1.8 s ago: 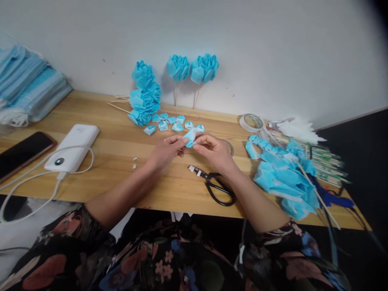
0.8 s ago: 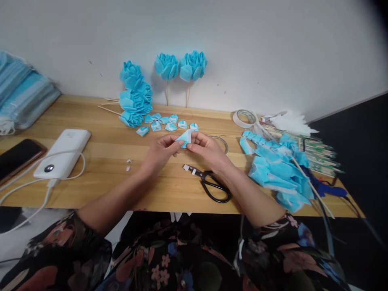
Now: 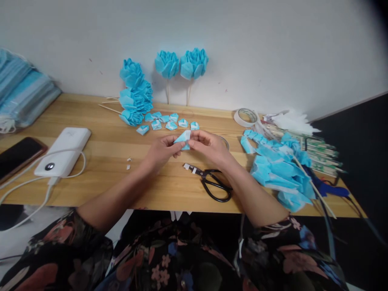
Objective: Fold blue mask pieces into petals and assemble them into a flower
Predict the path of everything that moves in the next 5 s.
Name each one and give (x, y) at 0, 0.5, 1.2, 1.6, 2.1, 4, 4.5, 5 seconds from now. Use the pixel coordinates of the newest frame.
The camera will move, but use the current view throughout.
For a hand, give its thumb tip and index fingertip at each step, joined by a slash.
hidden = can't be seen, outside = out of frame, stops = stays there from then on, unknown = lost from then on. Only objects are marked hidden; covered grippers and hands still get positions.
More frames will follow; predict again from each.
folded blue mask petal: (184, 140) (185, 147) (185, 144) (184, 143) (184, 142) (179, 136) stops
left hand: (187, 144)/(181, 149) (189, 148)/(184, 152) (189, 144)/(184, 151) (188, 143)/(181, 148) (185, 143)/(180, 148) (180, 135)/(176, 141) stops
right hand: (186, 143)/(185, 140) (188, 142)/(187, 144) (192, 141)/(181, 141) (195, 139)/(183, 132) (188, 144)/(191, 147) unknown

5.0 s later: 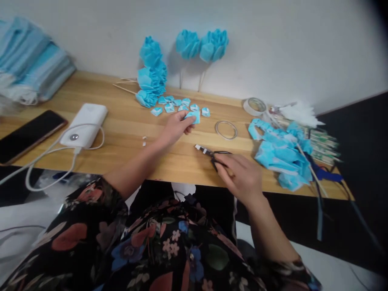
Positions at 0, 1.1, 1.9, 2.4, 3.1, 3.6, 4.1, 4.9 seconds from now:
folded blue mask petal: (193, 117) (197, 122) (198, 123) (201, 128) stops
small white tape piece: (204, 151) (204, 151) (214, 143) (220, 136) (207, 126) (204, 128) hidden hidden
left hand: (194, 119)/(192, 123) (200, 122)/(195, 127) (201, 124)/(196, 128) (203, 129)/(199, 134) (203, 130)/(200, 133) (203, 128)/(200, 132) stops

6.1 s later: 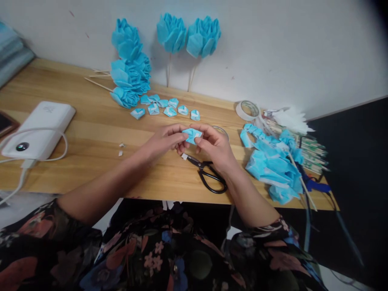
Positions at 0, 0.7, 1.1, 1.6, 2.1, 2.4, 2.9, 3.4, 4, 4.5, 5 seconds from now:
folded blue mask petal: (192, 136) (192, 136) (193, 128) (191, 129) (196, 139) (193, 134) (180, 115) (178, 119) (186, 129) (188, 133) (187, 133)
small white tape piece: (185, 157) (185, 157) (185, 157) (185, 157) (185, 157) (185, 157) (185, 157) (185, 157) (199, 128) hidden hidden
left hand: (190, 137)/(188, 140) (189, 142)/(183, 145) (192, 133)/(185, 137) (188, 131)/(188, 134) (184, 134)/(190, 128) (188, 134)/(188, 134) (182, 120)/(178, 124) (180, 121)/(174, 126) (189, 131)/(188, 132) (193, 137)/(193, 136) (191, 136)/(193, 134)
right hand: (193, 138)/(190, 128) (196, 139)/(192, 129) (194, 136)/(189, 123) (197, 137)/(198, 130) (206, 137)/(200, 139) (202, 136)/(196, 134) (195, 160)/(194, 160) (195, 155)/(192, 159) (204, 130)/(200, 133) (197, 136)/(192, 139) (196, 137)/(189, 138)

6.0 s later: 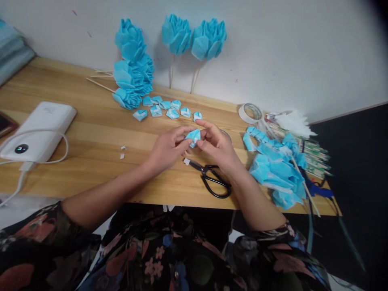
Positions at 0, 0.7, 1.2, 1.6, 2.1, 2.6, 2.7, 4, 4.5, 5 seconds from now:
folded blue mask petal: (193, 137) (195, 138) (198, 142) (196, 136) (197, 135) (191, 138) (188, 133) (193, 137) (188, 139) (186, 135)
left hand: (193, 141)/(196, 131) (191, 143)/(187, 147) (195, 147)/(188, 151) (193, 142)/(187, 146) (194, 133)/(190, 142) (190, 135)/(187, 140) (187, 131)/(183, 136) (194, 136)/(189, 140) (194, 138)/(188, 142) (189, 132)/(183, 136)
right hand: (195, 141)/(194, 122) (199, 138)/(195, 121) (194, 142)/(193, 122) (206, 131)/(199, 120) (199, 139)/(196, 122) (195, 143)/(191, 126) (199, 141)/(193, 125) (195, 143)/(199, 146) (195, 143)/(195, 143) unknown

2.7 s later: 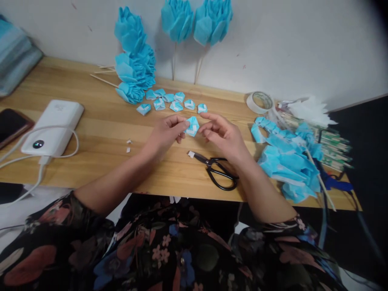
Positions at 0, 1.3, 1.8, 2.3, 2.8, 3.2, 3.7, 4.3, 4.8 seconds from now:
folded blue mask petal: (192, 126) (197, 129) (192, 132) (189, 127) (189, 123) (191, 126) (197, 121) (196, 119) (199, 120)
left hand: (190, 124)/(187, 129) (197, 128)/(193, 133) (198, 131)/(192, 134) (193, 124)/(187, 129) (193, 123)/(186, 129) (197, 124)/(188, 130) (193, 128)/(188, 132) stops
right hand: (203, 133)/(197, 118) (199, 135)/(203, 139) (198, 136)/(199, 136) unknown

